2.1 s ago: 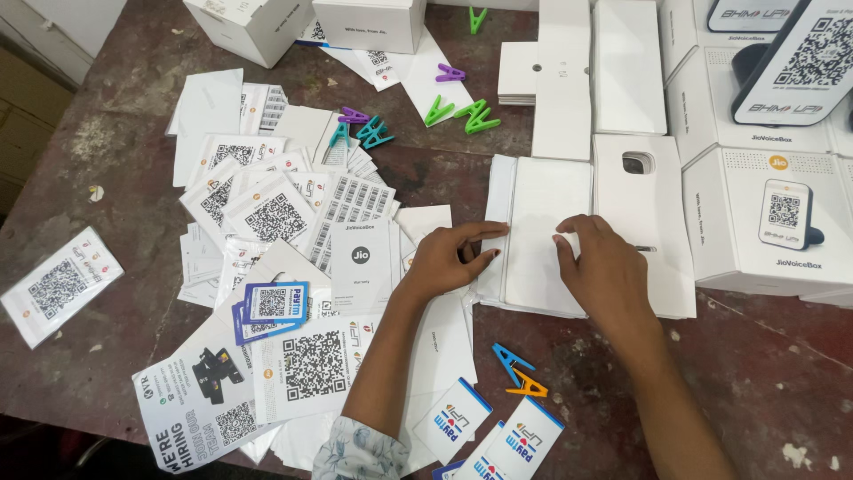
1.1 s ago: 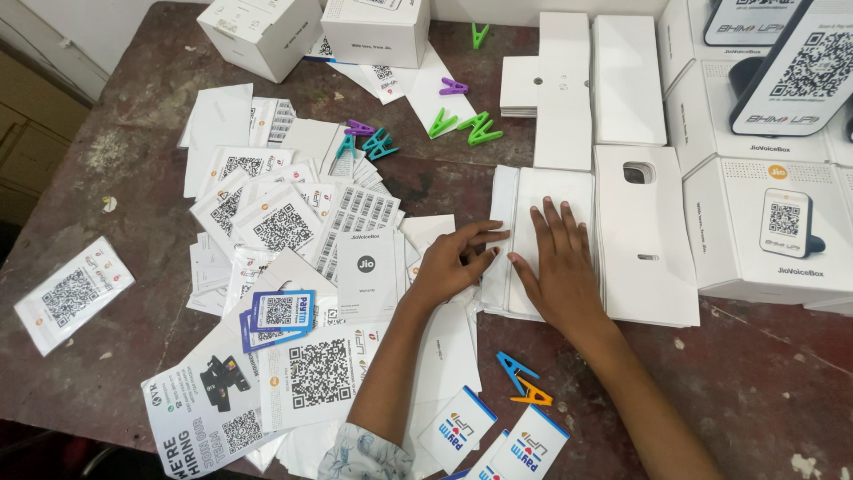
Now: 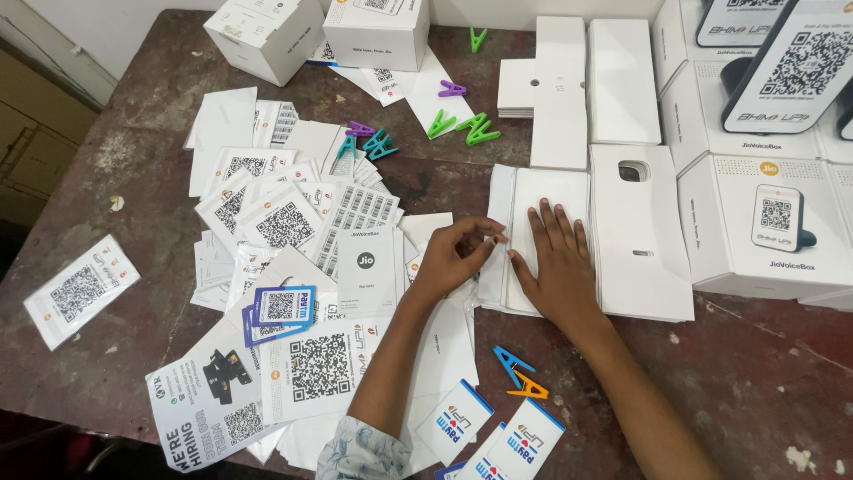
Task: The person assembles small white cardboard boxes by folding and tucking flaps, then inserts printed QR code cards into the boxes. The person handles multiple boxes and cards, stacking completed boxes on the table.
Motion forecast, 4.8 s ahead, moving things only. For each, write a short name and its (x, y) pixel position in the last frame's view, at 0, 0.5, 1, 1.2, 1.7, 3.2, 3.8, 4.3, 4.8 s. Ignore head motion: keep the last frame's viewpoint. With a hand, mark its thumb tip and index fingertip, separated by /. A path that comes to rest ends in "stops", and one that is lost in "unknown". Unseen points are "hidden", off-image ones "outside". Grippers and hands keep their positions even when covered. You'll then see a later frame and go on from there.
blue clothespin: (509, 363) (521, 367) (504, 332) (497, 319) stops
orange clothespin: (529, 388) (529, 388) (524, 350) stops
blue Paytm QR card: (283, 305) (283, 305) (283, 305) (283, 305) (283, 305) (283, 305) (283, 305) (276, 289) (243, 281)
white Paytm UPI card: (529, 436) (529, 436) (529, 436) (493, 405) (408, 331) (415, 282) stops
white Paytm UPI card: (454, 420) (454, 420) (454, 420) (454, 420) (473, 342) (431, 304) stops
left hand: (492, 243)/(500, 226) (514, 395)/(528, 343) (490, 354)/(511, 318) outside/(578, 415) (469, 392)/(496, 357) (400, 240)/(343, 205) (397, 251)/(338, 215) (323, 303)/(231, 274) (261, 258)/(242, 283)

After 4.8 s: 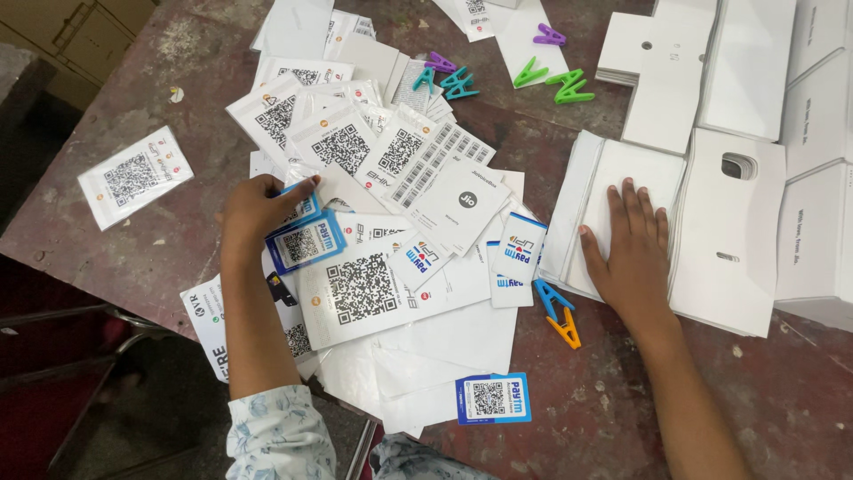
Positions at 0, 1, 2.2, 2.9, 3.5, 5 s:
T-shaped white cardboard inserts: hidden (475, 105) (539, 203) (542, 172) (426, 114) (590, 176)
white cardboard insert with slot and cutout: hidden (283, 292) (359, 370) (310, 292) (301, 306) (301, 306)
We're Hiring flyer: (220, 317) (297, 326) hidden hidden hidden hidden
blue Paytm QR card: (301, 204) (483, 382) stops
sleeved BHIM UPI QR card: (340, 148) hidden (416, 278) (378, 246) (356, 238) (368, 231)
left hand: (316, 185)/(291, 207) (438, 218)/(438, 213) (466, 258)/(476, 260) (439, 234)/(433, 184) (474, 209)/(412, 175) (536, 233)/(535, 213)
right hand: (584, 232)/(615, 189) (503, 289)/(517, 226) (519, 305)/(525, 271) (498, 285)/(511, 245) (499, 284)/(502, 231) (609, 213)/(618, 197)

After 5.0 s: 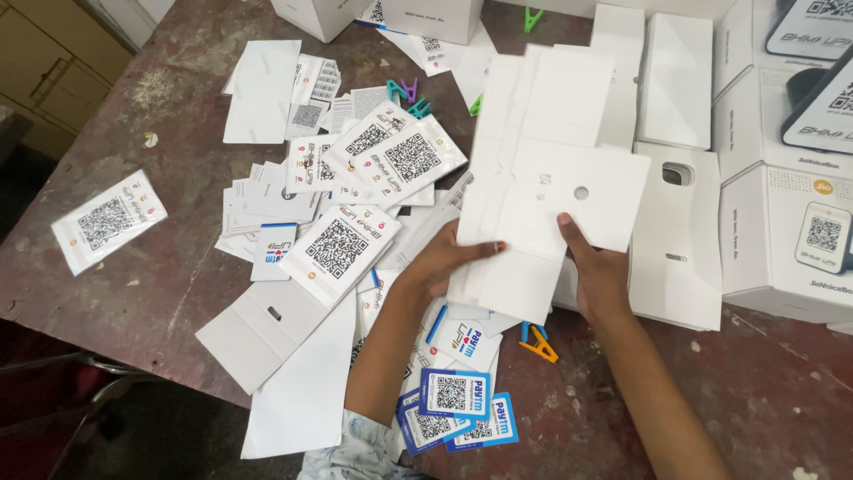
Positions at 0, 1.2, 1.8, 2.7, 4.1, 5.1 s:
T-shaped white cardboard inserts: (546, 187) (533, 213) (578, 201) (526, 191) (556, 214) (468, 194)
left hand: (499, 241)/(501, 224) (496, 230)/(479, 226) (467, 219)/(481, 211) (424, 198)/(413, 163) (497, 226)/(495, 215) (463, 214)/(463, 208)
right hand: (564, 219)/(575, 205) (589, 218)/(594, 206) (656, 209)/(630, 191) (596, 241)/(602, 220) (591, 225)/(600, 222) (524, 254)/(516, 261)

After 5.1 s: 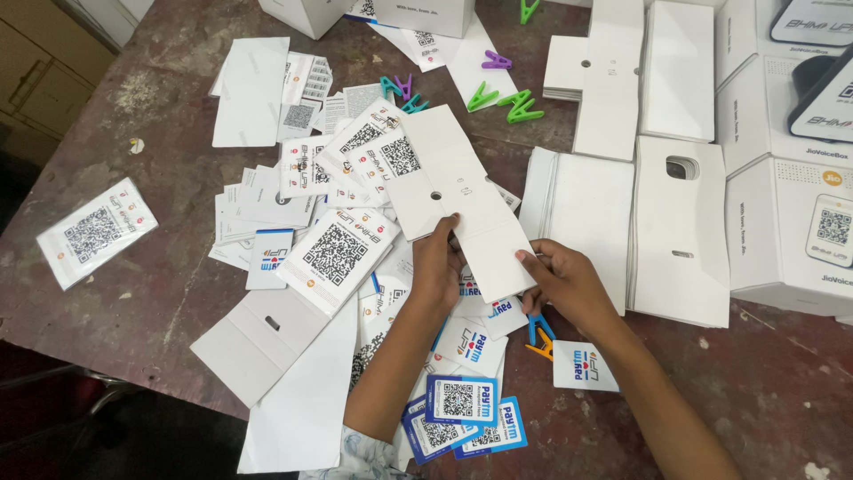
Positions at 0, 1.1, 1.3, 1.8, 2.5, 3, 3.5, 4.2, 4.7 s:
T-shaped white cardboard inserts: (460, 197) (570, 117) (665, 36) (604, 61) (600, 61) (593, 80) stops
left hand: (455, 217)/(455, 212) (478, 213)/(501, 196) (485, 212)/(507, 195) (488, 214)/(513, 199) (490, 215)/(515, 203) (483, 214)/(513, 201) (483, 214)/(518, 205) (494, 217)/(524, 212) (491, 217)/(521, 209)
right hand: (520, 255)/(512, 262) (579, 189)/(628, 114) (665, 101)/(732, 28) (582, 128)/(630, 100) (576, 133)/(624, 108) (571, 188)/(604, 162) (510, 435)/(511, 357) (386, 359)/(306, 352) (343, 333)/(277, 312)

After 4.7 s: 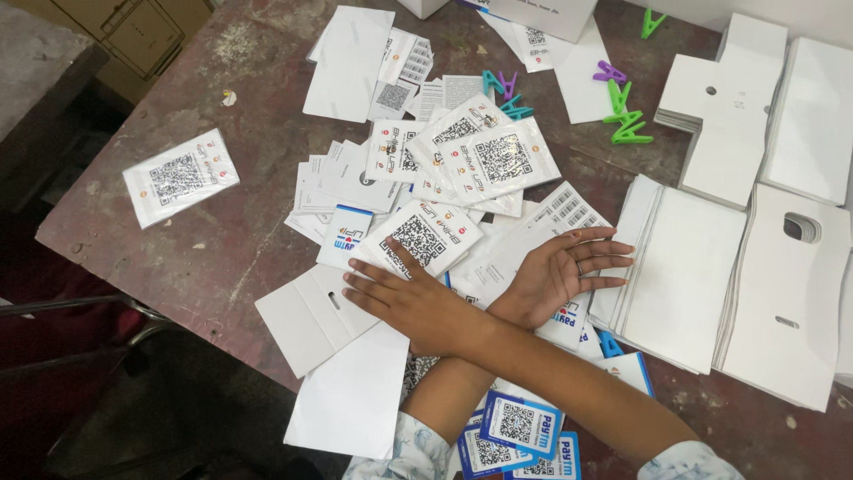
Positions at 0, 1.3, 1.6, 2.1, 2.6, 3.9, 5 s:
white cardboard insert with slot and cutout: (323, 313) (490, 241) (548, 307) (650, 236) (652, 234) (798, 264) (787, 277)
white Paytm UPI card: (629, 373) (629, 373) (629, 373) (629, 373) (629, 373) (629, 373) (581, 381)
left hand: (580, 232)/(615, 230) (560, 257)/(584, 245) (583, 241)/(643, 266) (591, 260)/(620, 271) (598, 257)/(622, 262) (570, 244)/(622, 241) (579, 268)/(593, 231)
right hand: (407, 323)/(348, 291) (518, 234)/(506, 209) (607, 326)/(584, 275) (615, 305)/(650, 236) (638, 314)/(738, 238) (713, 292)/(783, 282) (585, 378)/(618, 361)

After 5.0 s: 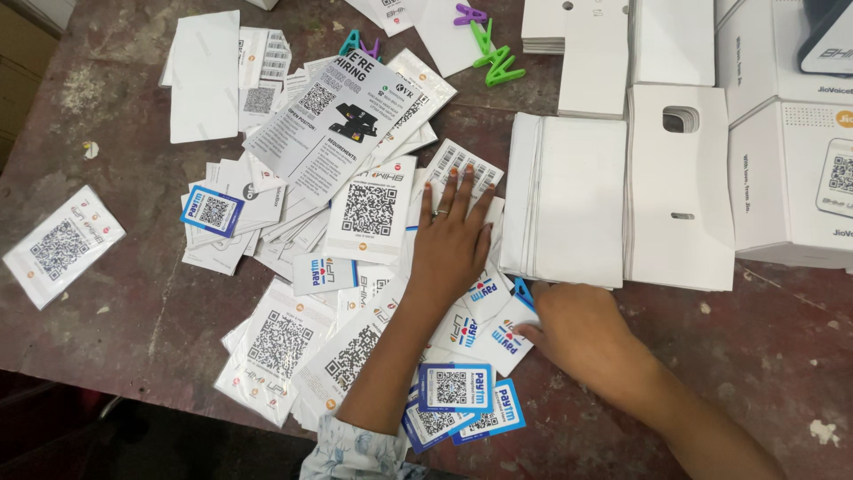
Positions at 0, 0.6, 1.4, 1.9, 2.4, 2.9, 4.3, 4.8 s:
plain white rectangular card: (450, 37) (450, 37) (450, 37) (450, 37) (450, 37) outside (734, 18) outside
white Paytm UPI card: (508, 337) (462, 295) (454, 285) stops
left hand: (489, 225)/(491, 185) (444, 197)/(446, 169) (411, 183)/(427, 166) (412, 181)/(427, 164) (415, 179)/(428, 165) (416, 180)/(428, 166) (398, 181)/(398, 158) (395, 179)/(400, 157)
right hand: (519, 331)/(547, 305) (506, 308)/(501, 278) outside/(508, 452) (497, 456)/(485, 444) (437, 76)/(458, 40) (463, 48)/(469, 29) (762, 67)/(762, 27) (656, 59)/(668, 28)

